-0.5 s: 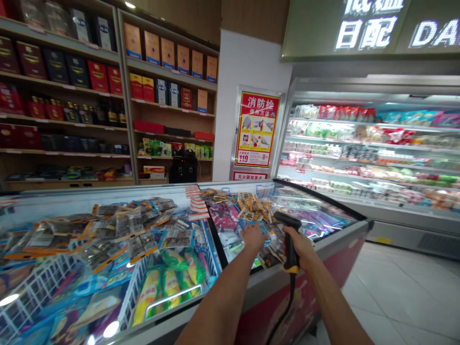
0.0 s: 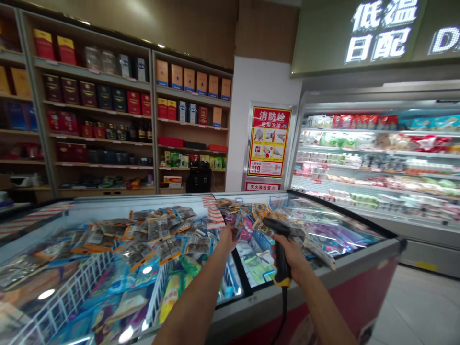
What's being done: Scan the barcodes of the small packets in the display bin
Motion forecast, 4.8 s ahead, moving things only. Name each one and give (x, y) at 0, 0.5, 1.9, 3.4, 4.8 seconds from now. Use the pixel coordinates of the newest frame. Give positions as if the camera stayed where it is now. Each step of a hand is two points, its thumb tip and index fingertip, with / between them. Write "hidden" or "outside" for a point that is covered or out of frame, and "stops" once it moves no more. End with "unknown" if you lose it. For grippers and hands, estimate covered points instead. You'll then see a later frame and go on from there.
black and yellow barcode scanner: (280, 248) (244, 248) (226, 242) (237, 241) (236, 241)
small dark snack packet with blue trim: (238, 226) (207, 223) (203, 223) (166, 238) hidden
left hand: (235, 225)/(236, 221) (205, 218)/(212, 219) (205, 223)/(205, 218) (184, 243)/(185, 236) (131, 282)/(133, 265)
right hand: (272, 235)/(273, 241) (237, 234)/(237, 247) (219, 227)/(219, 234) (231, 228)/(232, 240) (231, 228)/(231, 238)

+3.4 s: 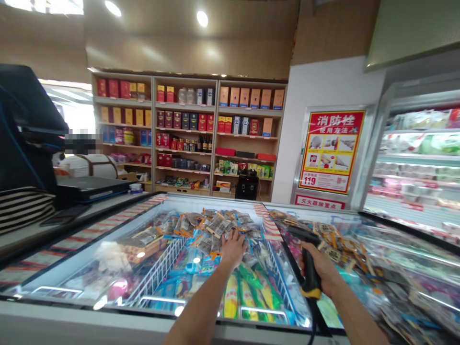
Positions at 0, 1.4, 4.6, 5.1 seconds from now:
black and yellow barcode scanner: (308, 259) (309, 258) (217, 240) (219, 251)
small orange-edged snack packet: hidden hidden (275, 232) (268, 241)
left hand: (245, 244)/(245, 238) (210, 265)/(210, 252) (218, 230)/(225, 241) (220, 238)/(225, 250)
right hand: (300, 243)/(302, 256) (300, 243)/(302, 254) (281, 227)/(277, 225) (271, 234)/(271, 232)

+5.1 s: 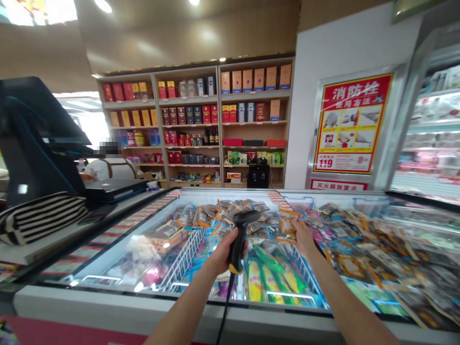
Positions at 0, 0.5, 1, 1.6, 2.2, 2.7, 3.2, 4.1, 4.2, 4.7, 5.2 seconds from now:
black and yellow barcode scanner: (239, 239) (233, 237) (238, 240) (259, 227) (264, 233) (260, 232) (231, 224) (234, 229) (239, 230) (252, 232) (259, 237)
small orange-edged snack packet: (287, 227) (287, 236) (289, 225) (304, 213) (307, 212) (308, 210) (281, 213) hidden hidden hidden hidden
small orange-edged snack packet: hidden hidden hidden hidden hidden hidden hidden hidden hidden (337, 244) (304, 216)
left hand: (238, 227)/(245, 238) (232, 223)/(240, 237) (242, 231)/(244, 240) (263, 223)/(266, 229) (266, 227)/(270, 237) (262, 223)/(266, 236) (234, 212)/(238, 224) (238, 219)/(241, 229) (242, 220)/(246, 230) (255, 221)/(257, 234) (262, 225)/(264, 238)
right hand: (291, 220)/(290, 218) (294, 231)/(287, 232) (291, 225)/(292, 222) (306, 214)/(307, 212) (308, 211)/(309, 209) (311, 210)/(312, 208) (284, 214)/(283, 208) (288, 222)/(289, 215) (310, 234)/(309, 225) (337, 241)/(334, 238) (308, 212)/(303, 209)

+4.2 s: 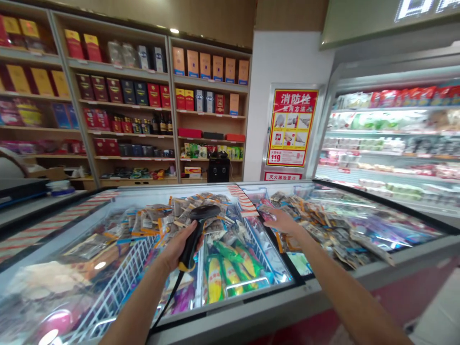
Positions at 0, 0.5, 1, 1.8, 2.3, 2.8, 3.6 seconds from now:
black and yellow barcode scanner: (195, 234) (209, 233) (217, 237) (214, 231) (203, 229) (169, 238) (194, 233)
small orange-edged snack packet: hidden (284, 228) (259, 208) (256, 211) (254, 213) (222, 210) hidden
left hand: (197, 222)/(202, 232) (213, 220)/(215, 234) (220, 224)/(222, 237) (215, 216)/(220, 228) (205, 215)/(211, 225) (171, 223)/(179, 233) (195, 219)/(200, 229)
right hand: (264, 223)/(264, 215) (285, 225)/(282, 223) (263, 203)/(258, 201) unknown

